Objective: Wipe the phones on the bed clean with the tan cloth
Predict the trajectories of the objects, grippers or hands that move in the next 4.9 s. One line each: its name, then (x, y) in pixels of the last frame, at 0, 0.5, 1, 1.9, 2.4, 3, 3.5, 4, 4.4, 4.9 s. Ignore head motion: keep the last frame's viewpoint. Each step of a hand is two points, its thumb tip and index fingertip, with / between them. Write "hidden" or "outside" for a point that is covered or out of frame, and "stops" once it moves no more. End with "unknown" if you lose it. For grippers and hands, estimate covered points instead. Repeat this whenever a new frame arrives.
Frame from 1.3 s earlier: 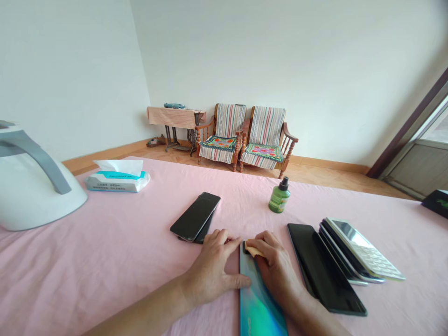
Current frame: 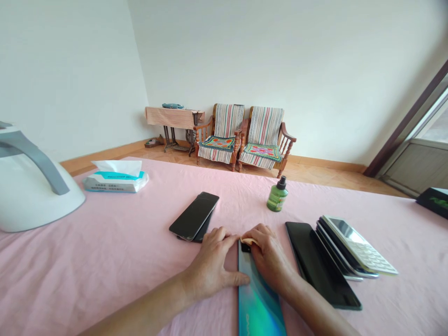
tan cloth: (247, 241) (250, 241) (260, 252) (265, 248) (265, 248) (258, 257) (255, 261) (248, 262) (247, 263) (261, 258)
left hand: (256, 289)/(246, 242) (257, 289)/(247, 242) (256, 288)/(248, 241) (252, 283)/(255, 256) (249, 279)/(254, 255) (249, 277)/(248, 249) (251, 282)/(248, 244) (251, 282)/(248, 243) (251, 283)/(248, 243) (253, 285)/(249, 243)
right hand: (255, 242)/(245, 246) (256, 244)/(244, 246) (266, 254)/(252, 256) (272, 252)/(257, 252) (271, 253)/(257, 252) (266, 262)/(252, 263) (260, 263)/(247, 270) (257, 263)/(247, 273) (254, 264)/(245, 273) (265, 263)/(253, 267)

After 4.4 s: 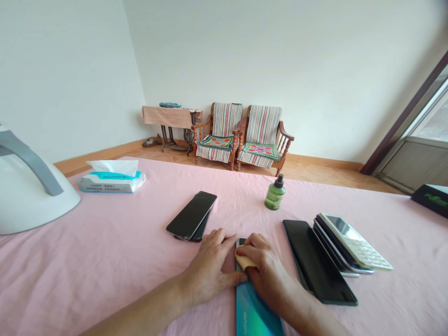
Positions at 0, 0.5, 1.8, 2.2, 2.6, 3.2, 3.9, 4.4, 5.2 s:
tan cloth: (244, 261) (258, 257) (243, 246) (243, 245) (249, 244) (268, 242) (264, 254) (260, 253) (258, 251)
right hand: (251, 262)/(242, 271) (263, 262)/(251, 265) (249, 247)/(237, 253) (248, 247)/(237, 253) (254, 244)/(243, 249) (273, 245)/(260, 241) (266, 254)/(254, 256) (265, 258)/(250, 259) (262, 256)/(249, 256)

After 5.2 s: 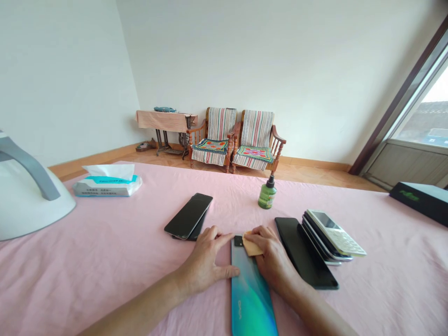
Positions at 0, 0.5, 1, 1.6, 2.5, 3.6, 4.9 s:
tan cloth: (251, 246) (249, 251) (251, 251) (251, 251) (253, 240) (252, 247) (241, 255)
left hand: (244, 276)/(239, 235) (244, 277)/(238, 236) (243, 277)/(237, 236) (245, 277)/(238, 236) (244, 276)/(239, 236) (245, 278)/(240, 236) (239, 294)/(239, 238)
right hand: (256, 251)/(243, 252) (253, 255)/(245, 264) (258, 253)/(249, 259) (259, 253)/(250, 260) (254, 238)/(248, 244) (258, 251)/(252, 261) (250, 255)/(238, 260)

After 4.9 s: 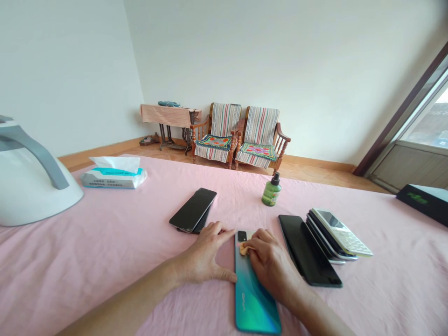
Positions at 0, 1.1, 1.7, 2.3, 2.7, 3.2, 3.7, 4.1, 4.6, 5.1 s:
tan cloth: (244, 249) (242, 248) (252, 250) (256, 243) (252, 272) (248, 276) (245, 264) (247, 264) (257, 281) (249, 293)
left hand: (242, 285)/(242, 232) (241, 285)/(242, 232) (243, 325)/(247, 236) (249, 324)/(247, 234) (251, 305)/(245, 235) (250, 300)/(246, 236) (250, 302)/(246, 237) (250, 301)/(246, 236) (248, 304)/(244, 236) (240, 303)/(246, 237)
right hand: (253, 249)/(241, 253) (252, 250)/(237, 252) (260, 252)/(249, 253) (263, 247)/(253, 245) (266, 273)/(249, 280) (259, 275)/(240, 282) (258, 269)/(241, 275) (259, 267)/(241, 271) (264, 282)/(250, 289) (258, 293)/(246, 308)

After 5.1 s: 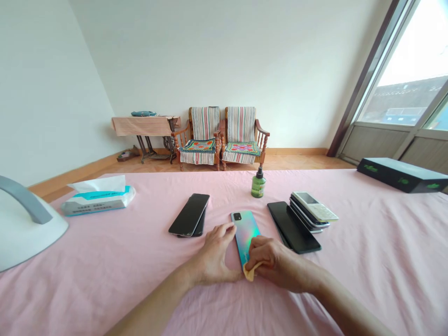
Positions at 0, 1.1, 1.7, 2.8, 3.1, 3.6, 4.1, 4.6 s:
teal gradient smartphone: (247, 238) (247, 238) (250, 237) (239, 229) (232, 229) (236, 223) (255, 223) (284, 220)
tan cloth: (251, 272) (271, 268) (280, 255) (244, 242) (258, 243) (277, 257) (282, 255) (296, 246)
left hand: (246, 283)/(243, 228) (238, 278)/(243, 228) (252, 274)/(251, 238) (234, 257)/(238, 262) (230, 240)/(226, 250) (232, 230)/(229, 237) (251, 238)/(245, 242) (290, 238)/(279, 240)
right hand: (258, 270)/(250, 283) (282, 268)/(269, 271) (264, 232)/(267, 239) (244, 238)/(235, 243) (253, 231)/(248, 233) (277, 250)/(270, 255) (286, 254)/(276, 251) (304, 248)/(295, 239)

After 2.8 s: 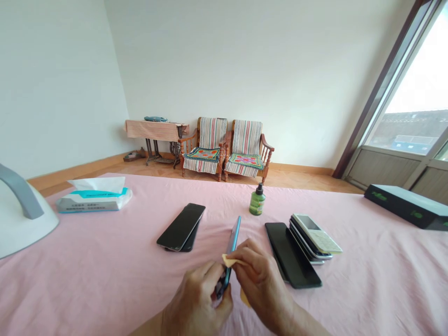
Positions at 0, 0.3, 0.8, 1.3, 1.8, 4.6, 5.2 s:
teal gradient smartphone: (231, 250) (224, 249) (229, 243) (248, 246) (280, 246) (291, 248) (291, 248)
tan cloth: (234, 268) (250, 271) (270, 291) (276, 290) (293, 281) (286, 287) (283, 288)
black smartphone: (181, 226) (181, 226) (181, 226) (181, 226) (181, 226) (233, 257) (243, 276)
left hand: (221, 284)/(226, 291) (220, 262)/(214, 274) (223, 251)/(219, 259) (242, 264)/(236, 267) (286, 269)/(274, 269) (233, 279)/(231, 231) (233, 275)/(237, 257)
right hand: (235, 263)/(224, 268) (246, 255)/(240, 257) (270, 283)/(262, 286) (281, 289)/(270, 284) (301, 284)/(292, 273) (293, 291)/(283, 279) (288, 290)/(278, 280)

